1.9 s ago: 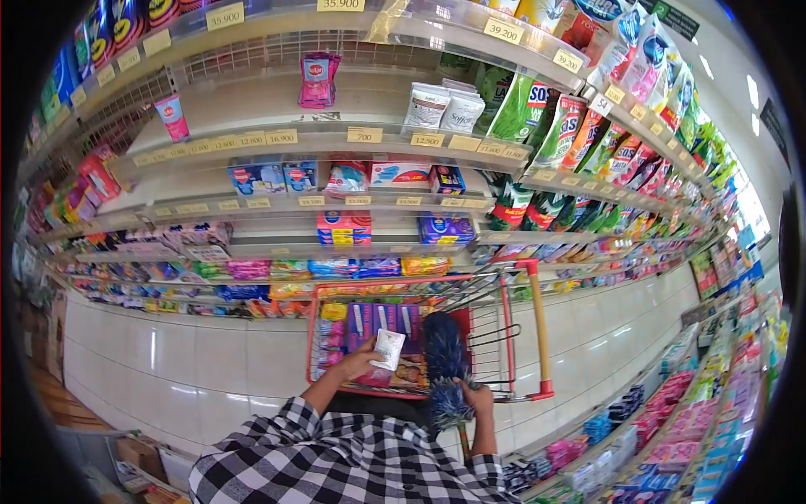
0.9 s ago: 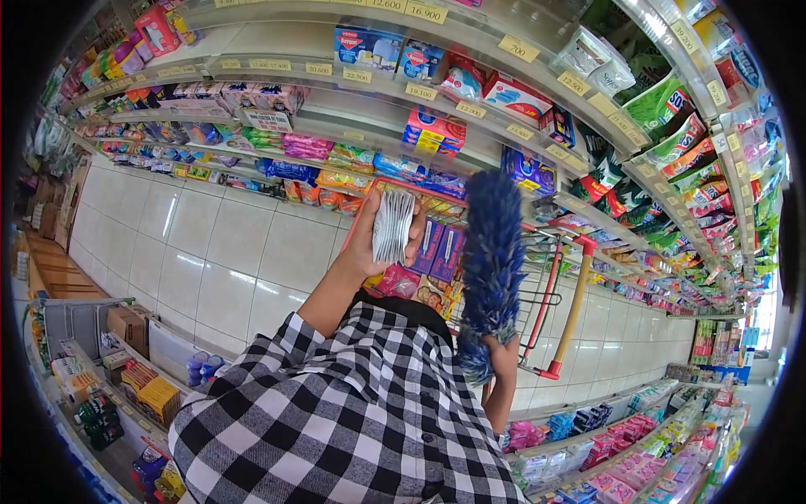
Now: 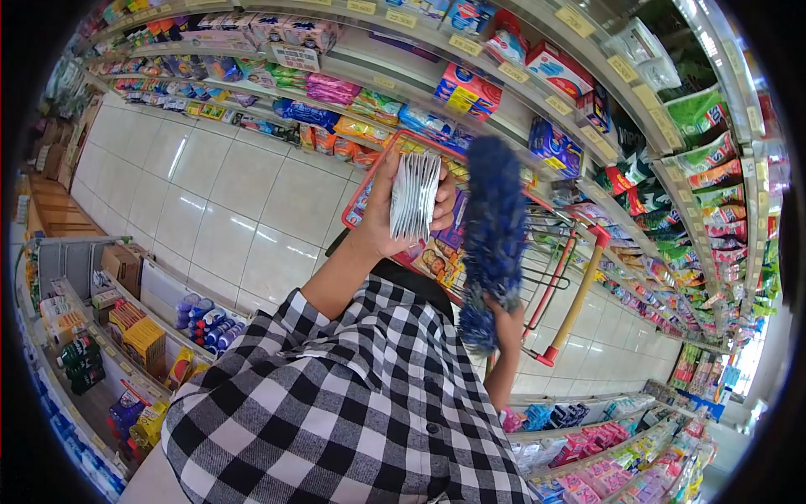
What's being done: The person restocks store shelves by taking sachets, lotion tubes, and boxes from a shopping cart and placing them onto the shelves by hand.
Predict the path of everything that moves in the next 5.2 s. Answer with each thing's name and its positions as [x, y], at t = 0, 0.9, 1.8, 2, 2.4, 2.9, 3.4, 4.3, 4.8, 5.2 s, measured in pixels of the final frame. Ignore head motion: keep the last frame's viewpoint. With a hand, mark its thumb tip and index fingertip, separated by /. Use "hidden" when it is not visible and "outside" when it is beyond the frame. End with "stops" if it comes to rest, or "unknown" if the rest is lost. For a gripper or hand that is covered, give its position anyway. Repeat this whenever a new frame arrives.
stack of white Soffell sachets: [413, 197] [493, 273] [489, 275] [488, 273] [482, 269] [485, 269] [484, 268] [487, 264] [489, 269] [492, 271]
blue feather duster: [494, 242] [500, 318] stops
left hand: [389, 148]/[443, 180] [483, 211]/[523, 263] [485, 215]/[522, 263] [483, 212]/[518, 266] [475, 200]/[515, 268] [485, 209]/[518, 263] [481, 202]/[516, 260] [480, 202]/[518, 243] [484, 210]/[517, 261] [487, 210]/[522, 256]
right hand: [488, 301]/[497, 293] [515, 281]/[539, 255] [511, 280]/[537, 270] [511, 278]/[538, 267] [510, 275]/[536, 262] [510, 273]/[536, 263] [511, 269]/[535, 262] [525, 267]/[535, 249] stops

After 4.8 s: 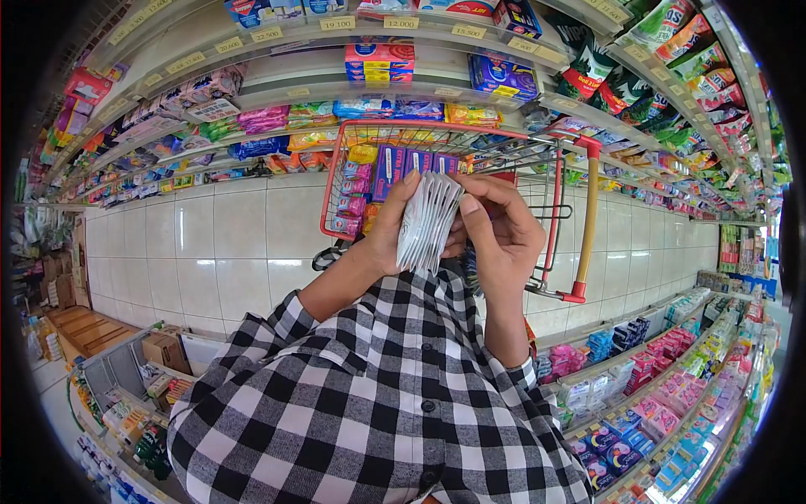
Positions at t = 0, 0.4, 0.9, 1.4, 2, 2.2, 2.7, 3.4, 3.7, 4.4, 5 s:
left hand: [400, 165]/[459, 201] [403, 164]/[461, 194] [409, 166]/[461, 198] [411, 167]/[464, 200] stops

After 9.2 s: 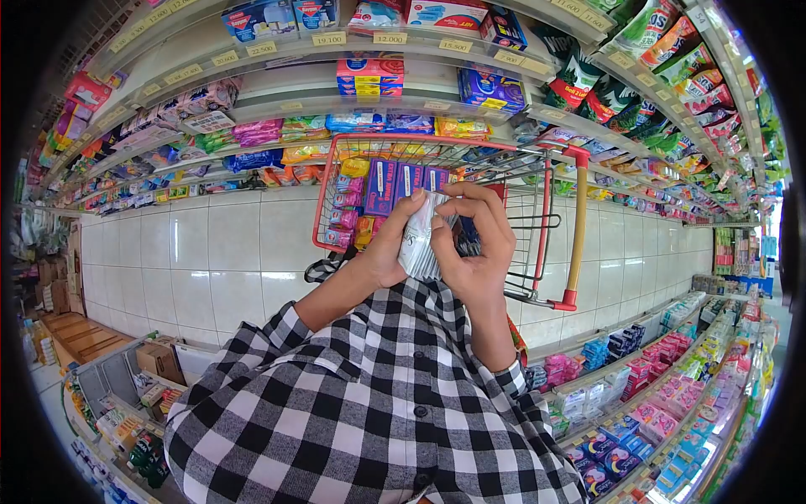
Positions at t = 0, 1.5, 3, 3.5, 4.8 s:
stack of white Soffell sachets: [418, 237] [437, 217] [441, 246] [476, 260] [459, 241]
left hand: [414, 184]/[440, 205] [447, 205]/[438, 188] [463, 318]/[473, 299] [486, 273]/[496, 227] [406, 212]/[469, 242]
right hand: [442, 224]/[449, 210] [461, 198]/[458, 184] [449, 219]/[431, 228] [511, 214]/[483, 226] [514, 254]/[403, 262]

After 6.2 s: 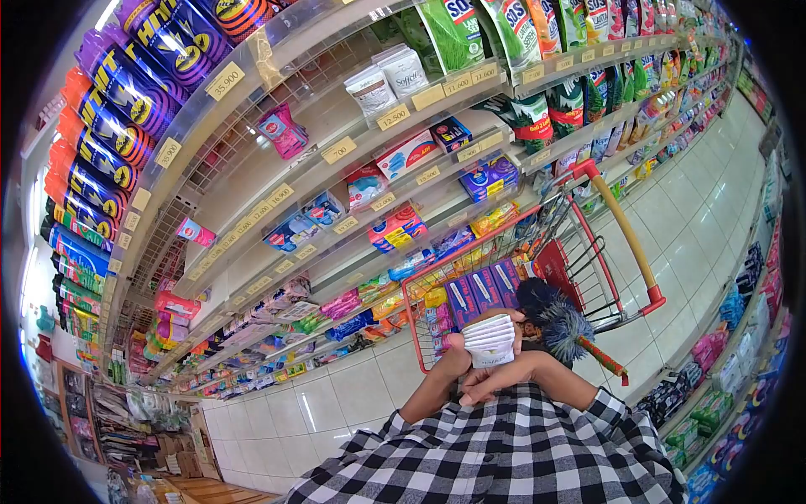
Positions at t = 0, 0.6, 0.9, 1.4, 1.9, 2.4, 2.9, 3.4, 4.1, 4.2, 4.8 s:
stack of white Soffell sachets: [490, 341] [482, 333] [470, 326] [459, 319] [476, 324] [477, 329] [481, 328] [488, 299] [486, 291] [487, 292] [505, 286]
left hand: [443, 339]/[517, 317] [435, 326]/[506, 303] [424, 318]/[492, 296] [453, 309]/[468, 291] [471, 311]/[481, 282] [467, 312]/[469, 297] [471, 311]/[474, 295] [472, 298]/[469, 281] [474, 286]/[473, 266] [476, 284]/[473, 267] [497, 289]/[489, 264]
right hand: [462, 402]/[482, 406] [460, 390]/[484, 398] [464, 386]/[482, 398] [472, 385]/[487, 391] [472, 350]/[474, 338] [470, 351]/[475, 341] [476, 350]/[477, 342] [486, 330]/[495, 300] [491, 318]/[501, 311] [490, 319]/[496, 309] [516, 303]/[509, 301]

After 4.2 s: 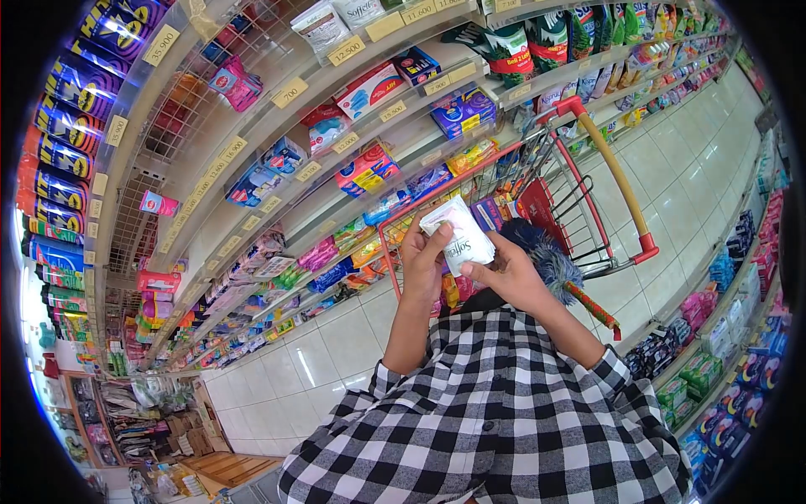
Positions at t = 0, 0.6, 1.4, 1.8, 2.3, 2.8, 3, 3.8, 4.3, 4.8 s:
stack of white Soffell sachets: [460, 234] [480, 228] [437, 211] [337, 156] [247, 37] [286, 15] [293, 14] [296, 14] [298, 13] [284, 14]
blue feather duster: [547, 258] [547, 258] [570, 229] [585, 214] [591, 215] [591, 220] [585, 225] [565, 229] [560, 229] [558, 235]
left hand: [446, 225]/[444, 207] [469, 231]/[461, 203] [427, 226]/[433, 210] [332, 162]/[322, 153] [249, 44]/[216, 41] [291, 29]/[281, 13] [291, 29]/[284, 14] [283, 22]/[290, 20] [281, 23]/[292, 20] [263, 39]/[260, 24]
right hand: [465, 264]/[471, 253] [493, 246]/[486, 244] [566, 260]/[571, 260] [588, 252]/[592, 248] [591, 251]/[594, 249] [590, 251]/[594, 251] [586, 255]/[591, 252] [579, 253]/[583, 253] [571, 253]/[576, 254] [567, 252]/[574, 255]

